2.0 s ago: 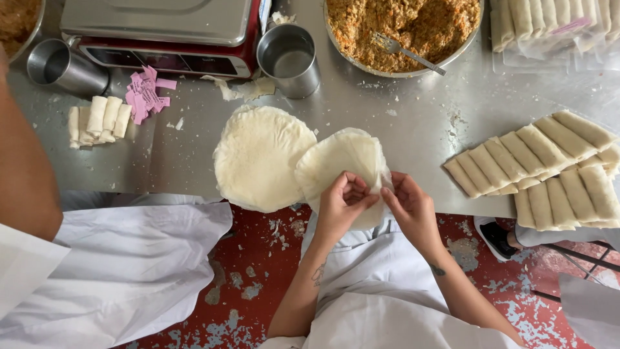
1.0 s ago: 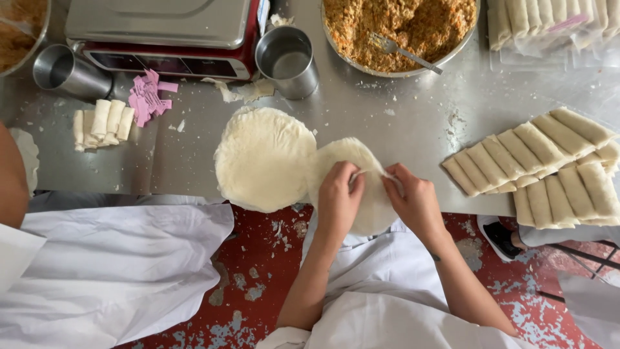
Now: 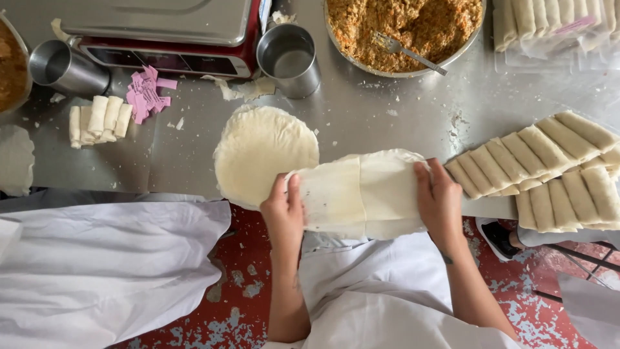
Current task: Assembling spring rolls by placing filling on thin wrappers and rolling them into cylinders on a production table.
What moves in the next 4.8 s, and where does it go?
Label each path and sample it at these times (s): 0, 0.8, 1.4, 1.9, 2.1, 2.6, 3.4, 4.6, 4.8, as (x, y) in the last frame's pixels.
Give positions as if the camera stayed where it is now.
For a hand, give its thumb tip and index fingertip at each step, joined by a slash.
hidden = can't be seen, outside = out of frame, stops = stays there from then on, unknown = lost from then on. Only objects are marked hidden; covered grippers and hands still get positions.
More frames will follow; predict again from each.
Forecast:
metal fork: (409, 53) (409, 53) (409, 53) (409, 53) (409, 53) (409, 53) (408, 46) (412, 98) (402, 186)
spring roll wrapper: (329, 196) (198, 261) (380, 192) (372, 171) stops
spring roll wrapper: (392, 192) (272, 151) (263, 158) stops
left hand: (298, 179)/(301, 179) (154, 268)/(174, 259) (348, 180)/(342, 174) (382, 177)/(359, 138) (385, 183)/(361, 149) (373, 201)/(346, 160) (377, 179)/(371, 149) (368, 187)/(366, 158) (350, 210)/(350, 170)
right hand: (422, 166)/(420, 164) (304, 154)/(296, 139) (411, 170)/(416, 170) (388, 144)/(385, 130) (294, 94)/(286, 77) (350, 129)/(342, 108) (425, 47)/(420, 53) (426, 110)/(416, 94) (418, 191)/(403, 185)

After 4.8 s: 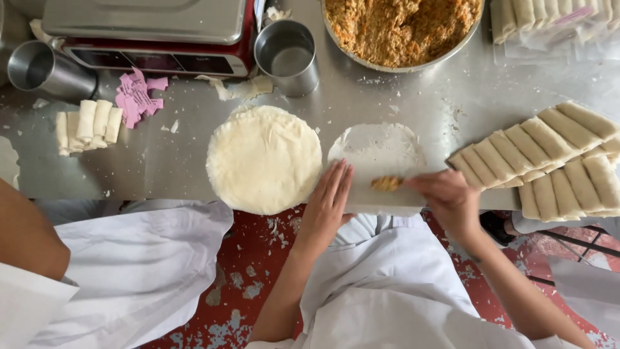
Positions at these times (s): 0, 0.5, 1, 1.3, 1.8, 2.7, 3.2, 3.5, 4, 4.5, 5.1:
metal fork: (407, 183) (400, 187) (415, 161) (404, 48) stops
spring roll wrapper: (377, 169) (377, 169) (377, 169) (383, 159) (375, 163) (376, 162) (380, 152) (376, 149) (376, 154) (376, 147) (375, 137)
left hand: (354, 209)/(353, 168) (351, 209)/(356, 174) (356, 208)/(357, 177) (362, 161)/(358, 149) (380, 202)/(380, 172) (352, 169)/(325, 152) (378, 181)/(372, 170) (389, 184)/(384, 166) (376, 177)/(375, 161) (374, 162)/(374, 148) (366, 140)/(367, 130)
right hand: (423, 188)/(407, 182) (408, 187)/(405, 182) (428, 170)/(425, 172) (418, 86)/(402, 56) (397, 193)/(385, 166) (410, 166)/(424, 156) (399, 173)/(412, 167) (389, 176)/(388, 175) (395, 172)/(392, 163) (390, 161)/(387, 146) (388, 136)/(384, 135)

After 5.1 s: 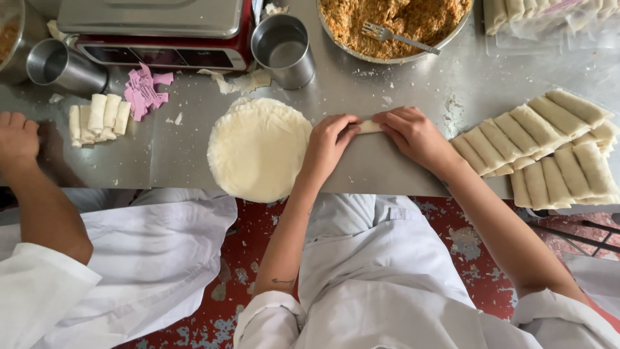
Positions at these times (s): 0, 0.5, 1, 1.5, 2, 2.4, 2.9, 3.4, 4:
spring roll wrapper: (368, 126) (366, 122) (379, 163) (456, 151) (552, 113) hidden hidden hidden hidden
spring roll wrapper: (260, 149) (260, 149) (260, 149) (260, 149) (260, 149) (260, 149) (296, 151) (344, 160) (349, 161)
spring roll wrapper: hidden hidden hidden hidden hidden hidden (297, 148) (347, 157) (354, 158)
left hand: (360, 130)/(360, 119) (360, 130)/(361, 121) (369, 170)/(369, 152) (365, 192)/(365, 162) (313, 184)/(298, 156) (273, 169)/(273, 166) (315, 160)/(315, 157) (347, 151)/(342, 153) (350, 143)/(344, 137)
right hand: (381, 125)/(378, 124) (374, 127)/(373, 122) (377, 179)/(387, 137) (481, 163)/(466, 167) (552, 105)/(565, 75) (439, 149)/(431, 142) (335, 183)/(344, 145) (370, 152)/(372, 147) (380, 134)/(378, 139)

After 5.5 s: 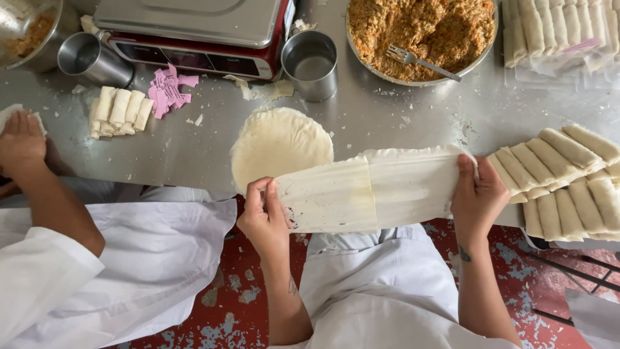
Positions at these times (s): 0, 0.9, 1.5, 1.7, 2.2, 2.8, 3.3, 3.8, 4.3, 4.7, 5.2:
metal fork: (423, 64) (423, 64) (423, 64) (423, 64) (423, 64) (423, 64) (423, 64) (423, 64) (423, 64) (436, 28) (428, 65)
spring roll wrapper: (322, 197) (205, 254) (221, 243) (226, 244) (321, 228) (390, 168) (394, 172) stops
spring roll wrapper: (415, 186) (283, 154) (231, 147) (267, 158) (282, 156) stops
left hand: (271, 184)/(277, 181) (169, 249)/(177, 243) (185, 239)/(186, 233) (198, 233)/(200, 223) (329, 238)/(317, 215) (401, 172)/(400, 144) (399, 209)/(374, 155) (396, 210)/(361, 161) (395, 206)/(360, 160) (412, 184)/(400, 157) (413, 183)/(401, 156)
right hand: (472, 157)/(463, 170) (305, 156)/(304, 163) (239, 128)/(236, 125) (302, 150)/(296, 127) (335, 222)/(334, 216) (403, 163)/(401, 140) (307, 88)/(305, 69) (394, 112)/(389, 96) (388, 140)/(383, 133) (454, 34)/(444, 23) (443, 76)/(426, 66)

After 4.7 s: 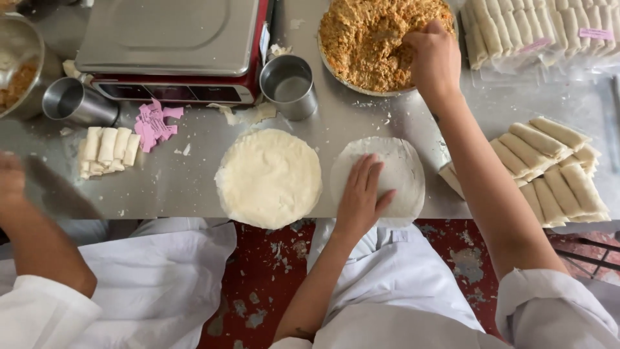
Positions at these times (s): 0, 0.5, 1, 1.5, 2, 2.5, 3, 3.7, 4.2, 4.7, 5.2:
metal fork: (399, 42) (397, 75) (405, 84) (413, 192) (407, 196) (411, 192) (391, 62) stops
spring roll wrapper: (380, 180) (380, 180) (380, 180) (380, 180) (380, 180) (380, 180) (375, 169) (376, 173) (377, 173) (375, 162) (373, 164)
left hand: (397, 190)/(382, 165) (398, 188)/(383, 164) (396, 189)/(381, 163) (367, 223)/(356, 175) (365, 220)/(356, 175) (369, 223)/(365, 187) (383, 195)/(377, 173) (356, 184)/(364, 180) (351, 191)/(327, 186) (381, 192)/(380, 184) (375, 191)/(370, 176)
right hand: (417, 45)/(406, 36) (414, 84)/(396, 77) (413, 92)/(402, 79) (414, 201)/(412, 193) (419, 196)/(415, 192) (422, 190)/(415, 187) (386, 187)/(383, 156) (404, 177)/(401, 173) (409, 184)/(430, 172) (395, 187)/(404, 170) (379, 192)/(378, 177)

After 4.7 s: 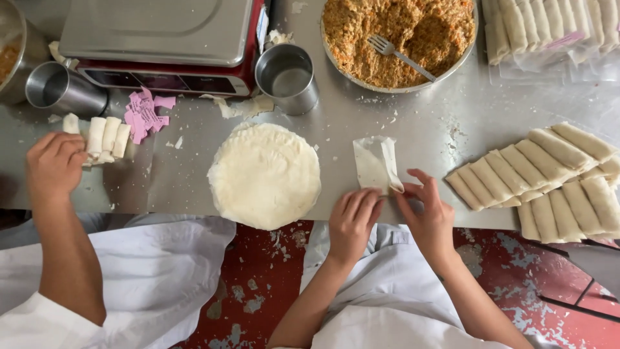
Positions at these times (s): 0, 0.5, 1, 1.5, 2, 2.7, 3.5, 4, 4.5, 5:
spring roll wrapper: (378, 167) (375, 168) (373, 158) (374, 155) (370, 144) (382, 196) (612, 154) hidden hidden hidden
spring roll wrapper: (264, 175) (264, 175) (264, 175) (264, 175) (264, 175) (264, 175) (264, 175) (267, 179) (381, 188) (381, 182)
left hand: (383, 198)/(382, 190) (376, 196)/(372, 180) (373, 183)/(375, 172) (369, 160)/(371, 151) (366, 154)/(367, 144) (372, 205)/(374, 185) (325, 210)/(315, 191) (283, 204)/(283, 199) (350, 173)/(346, 152) (386, 186)/(368, 151)
right hand: (398, 192)/(409, 176) (380, 197)/(381, 181) (380, 185)/(382, 174) (382, 157)/(378, 152) (380, 148)/(377, 142) (384, 208)/(382, 182) (587, 139)/outside (385, 206)/(387, 186) (411, 171)/(413, 144) (404, 148)/(401, 135)

